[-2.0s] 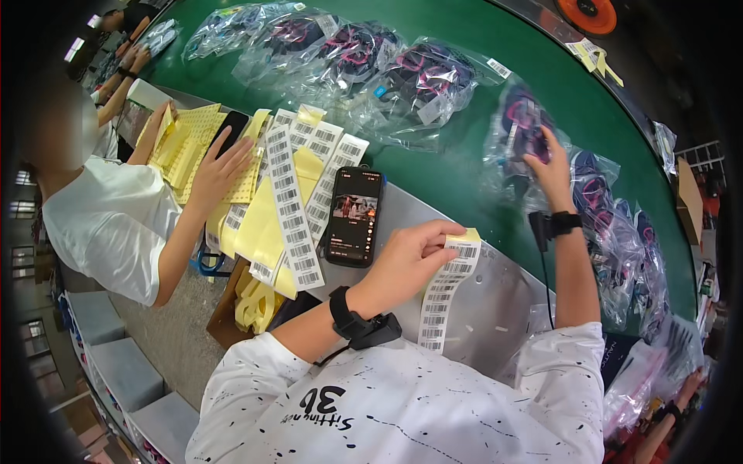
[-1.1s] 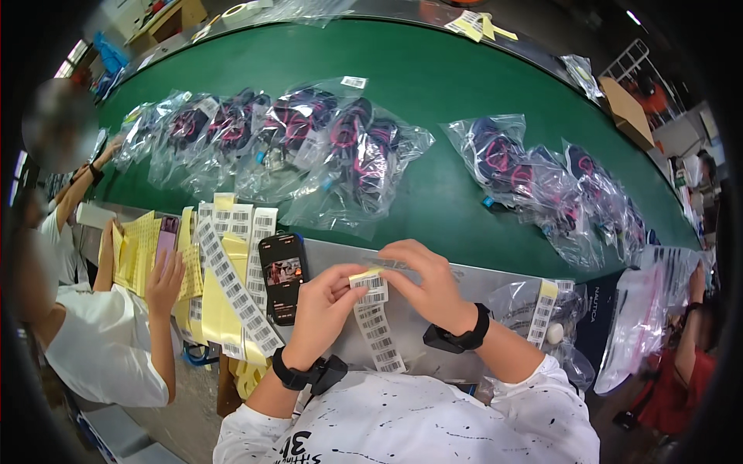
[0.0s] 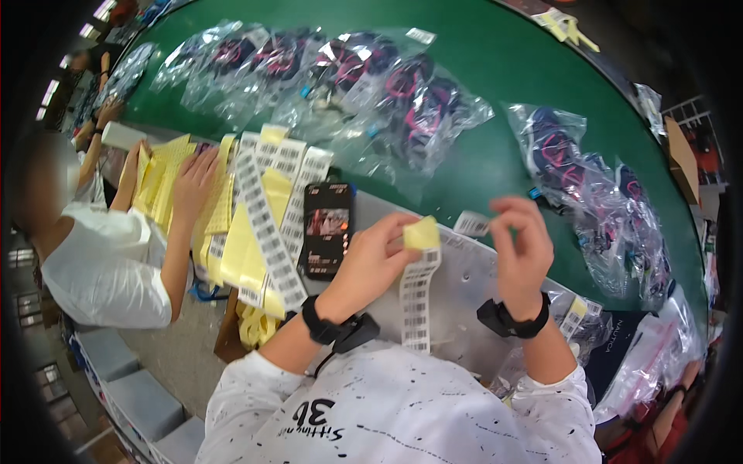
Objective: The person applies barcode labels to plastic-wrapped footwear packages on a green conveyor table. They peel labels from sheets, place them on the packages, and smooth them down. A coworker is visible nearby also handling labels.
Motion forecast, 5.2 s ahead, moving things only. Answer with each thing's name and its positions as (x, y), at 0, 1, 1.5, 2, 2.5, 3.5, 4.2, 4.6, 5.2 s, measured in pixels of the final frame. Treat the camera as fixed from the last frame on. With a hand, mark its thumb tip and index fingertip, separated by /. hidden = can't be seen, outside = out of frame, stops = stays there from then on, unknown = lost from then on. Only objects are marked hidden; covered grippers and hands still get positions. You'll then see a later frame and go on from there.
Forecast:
barcode label strip with yellow backing: (418, 282) (420, 284) (423, 284) (432, 289) (432, 303) (425, 291) (436, 291) (437, 289) (446, 304)
bagged navy and pink shoes: (548, 151) (548, 151) (548, 151) (516, 136) (465, 119) stops
bagged navy and pink shoes: (598, 215) (598, 215) (598, 215) (598, 215) (598, 215) (598, 215) (598, 215) (598, 215) (544, 148)
white barcode label: (471, 224) (472, 102) (459, 104) hidden hidden hidden hidden hidden hidden
white barcode label: hidden hidden hidden hidden hidden (529, 189) (498, 89) (501, 97) hidden
left hand: (415, 255)/(417, 225) (409, 256)/(408, 224) (412, 257)/(411, 222) (426, 251)/(431, 232) (443, 264)/(448, 250) (424, 269)/(423, 232) (434, 274)/(430, 240) (435, 276)/(433, 236) (444, 272)/(449, 253)
right hand: (490, 226)/(495, 215) (479, 104)/(482, 105) (475, 107)/(487, 105) (514, 146)/(524, 129) (467, 264)/(468, 256) (540, 192)/(539, 190) (500, 89)/(499, 92) (539, 102)/(544, 89) (517, 146)/(534, 124)

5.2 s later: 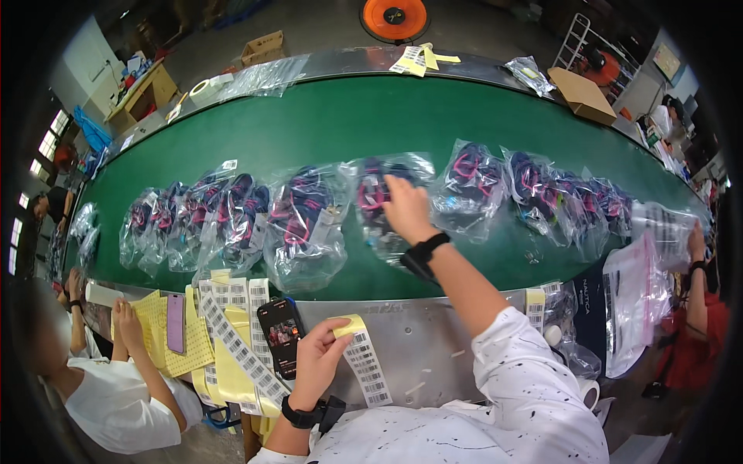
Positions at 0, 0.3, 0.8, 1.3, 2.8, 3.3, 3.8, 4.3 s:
barcode label strip with yellow backing: (365, 361) (359, 356) (360, 355) (355, 354) (362, 348) (382, 348) (396, 348) (405, 354)
bagged navy and pink shoes: (385, 197) (361, 208) (336, 211) stops
bagged navy and pink shoes: (470, 182) (470, 182) (470, 182) (470, 182) (470, 182) (412, 187) (381, 192) (381, 192)
white barcode label: hidden hidden hidden (306, 326) (349, 141) stops
left hand: (349, 337)/(349, 321) (341, 335)/(338, 319) (351, 334)/(351, 320) (357, 333)/(351, 312) (353, 338)/(342, 313) (365, 329)/(363, 311) (388, 332)/(387, 318) (402, 330)/(398, 314)
right hand: (385, 203)/(390, 176) (354, 228)/(355, 203) (369, 320)/(370, 315) (370, 321)/(371, 315) (427, 140)/(437, 138) (410, 212)/(408, 191) (408, 319)/(407, 315) (417, 317)/(419, 316)

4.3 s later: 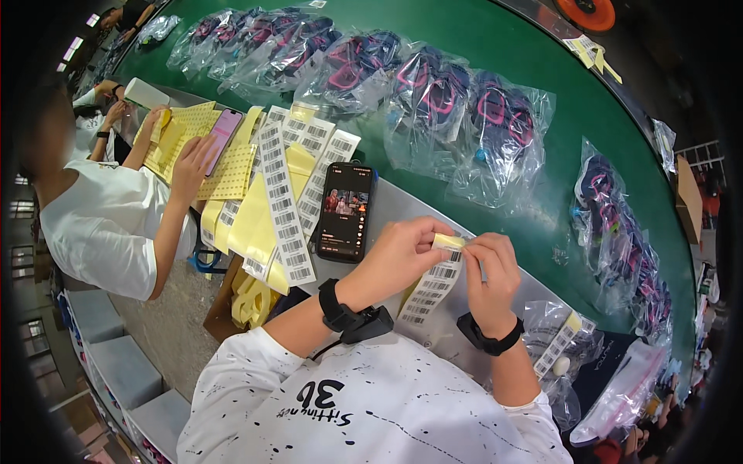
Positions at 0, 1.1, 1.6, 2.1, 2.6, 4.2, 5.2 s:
barcode label strip with yellow backing: (433, 281) (431, 257) (433, 257) (435, 261) (436, 258) (436, 264) (441, 266)
white barcode label: hidden (586, 88) (556, 87) (552, 83) (500, 53) stops
white barcode label: hidden hidden hidden hidden hidden (656, 168) (577, 138)
left hand: (445, 254)/(449, 235) (426, 248)/(429, 214) (426, 248)/(429, 213) (427, 251)/(432, 217) (427, 251)/(433, 215) (431, 258)/(434, 220) (433, 259)/(434, 225)
right hand: (467, 250)/(471, 251) (570, 106)/(576, 100) (545, 96)/(549, 99) (541, 95)/(544, 98) (543, 97)/(553, 79) (589, 176)/(606, 173) (560, 137)/(564, 139)

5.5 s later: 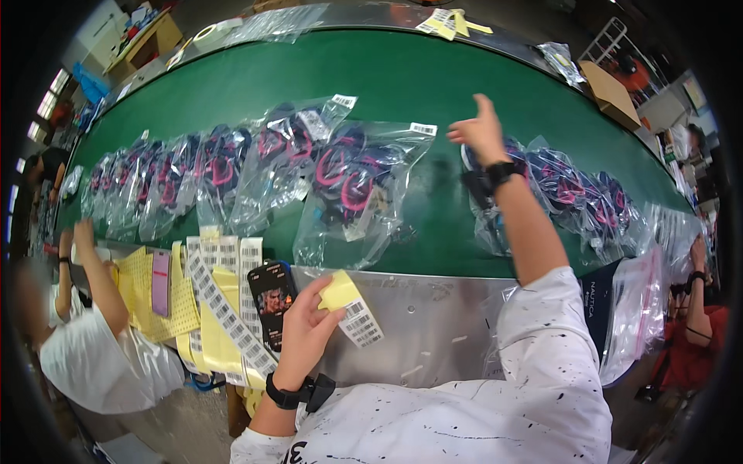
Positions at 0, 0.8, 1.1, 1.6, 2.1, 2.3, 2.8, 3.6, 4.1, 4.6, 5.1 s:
barcode label strip with yellow backing: (352, 310) (373, 320) (369, 332) (370, 334) (384, 342) (383, 329) (379, 326) (383, 328) stops
bagged navy and pink shoes: (493, 191) (493, 191) (493, 191) (493, 191) (493, 191) (493, 191) (493, 191) (493, 191) (493, 191) (493, 191) (360, 144)
bagged navy and pink shoes: (561, 186) (561, 186) (561, 186) (561, 186) (561, 186) (561, 186) (561, 186) (561, 186) (535, 175) (473, 191) (420, 150)
white barcode label: hidden hidden hidden hidden (378, 315) (425, 268) (485, 134) (448, 157) (448, 156) hidden hidden
left hand: (343, 313)/(331, 280) (361, 313)/(362, 289) (363, 317)/(366, 298) (367, 323)/(369, 306) (380, 326)/(376, 293) (373, 317)/(364, 282) (368, 316)/(360, 283) (372, 320)/(363, 287) (379, 321)/(370, 286) (381, 324)/(373, 287) (374, 320)/(364, 284)
right hand: (457, 121)/(466, 103) (392, 276)/(388, 260) (382, 305)/(375, 293) (391, 310)/(387, 302) (402, 318)/(403, 314) (451, 264)/(454, 260) (460, 164)/(485, 142) (453, 155)/(458, 159) (538, 160)/(544, 151) (462, 202)/(478, 167) (361, 173)/(352, 135)

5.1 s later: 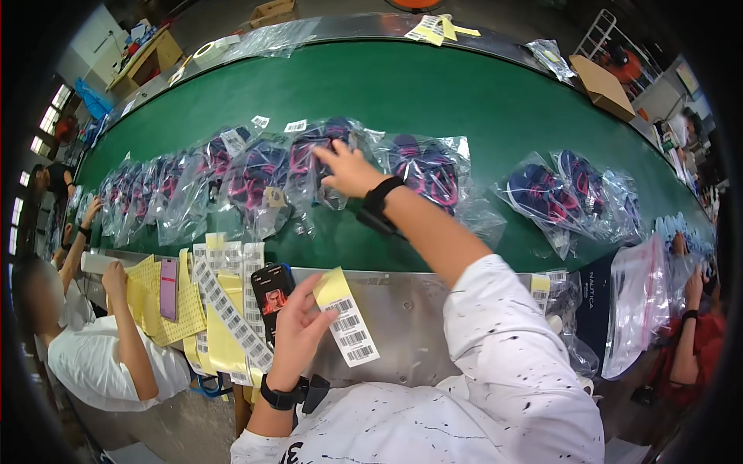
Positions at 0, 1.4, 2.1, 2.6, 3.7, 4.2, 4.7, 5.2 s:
barcode label strip with yellow backing: (347, 319) (382, 320) (370, 318) (378, 318) (406, 322) (398, 331) stops
bagged navy and pink shoes: (323, 159) (289, 162) stops
bagged navy and pink shoes: (540, 197) (540, 197) (540, 197) (540, 197) (428, 164) (411, 165) stops
white barcode label: hidden (364, 301) (416, 128) (406, 130) hidden hidden hidden hidden
left hand: (332, 312)/(322, 281) (365, 316)/(355, 285) (359, 319)/(348, 292) (369, 319)/(357, 290) (396, 318)/(389, 289) (392, 316)/(392, 304) (389, 319)/(387, 308) (391, 324)/(387, 306)
right hand: (323, 185)/(312, 152) (382, 296)/(386, 291) (423, 125)/(426, 127) (420, 129)/(426, 128) (438, 181)/(445, 145) (412, 307)/(409, 300) (412, 316)/(413, 308) (412, 315)/(415, 312)

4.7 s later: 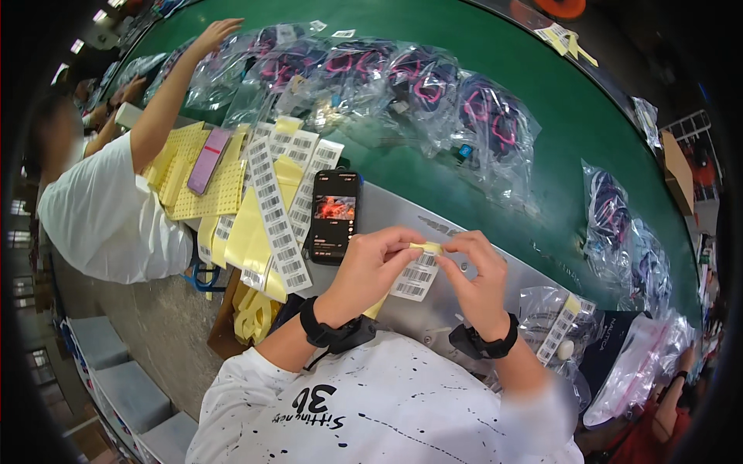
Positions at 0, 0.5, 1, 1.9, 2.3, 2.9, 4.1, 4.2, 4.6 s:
barcode label strip with yellow backing: (416, 273) (417, 274) (421, 252) (422, 260) (432, 262) (461, 272) (441, 268) (446, 266) (438, 261)
bagged navy and pink shoes: (607, 209) (607, 209) (607, 209) (607, 209) (607, 209) (568, 190) (529, 157) stops
white barcode label: hidden hidden (543, 88) (517, 123) (514, 122) (519, 117) hidden hidden hidden
white barcode label: hidden hidden hidden hidden hidden hidden (585, 150) (581, 153) (570, 139)
left hand: (416, 253)/(418, 242) (414, 261)/(417, 242) (415, 250)/(415, 220) (417, 258)/(415, 231) (428, 260)/(426, 232) (452, 273)/(458, 252) (436, 273)/(436, 239) (439, 272)/(438, 239) (433, 269)/(432, 237)
right hand: (440, 260)/(445, 252) (439, 261)/(444, 258) (531, 134)/(546, 106) (520, 123)/(523, 128) (515, 123)/(532, 128) (577, 186)/(586, 173) (588, 164)/(587, 163) (584, 155)/(582, 155) (548, 156)/(567, 143)

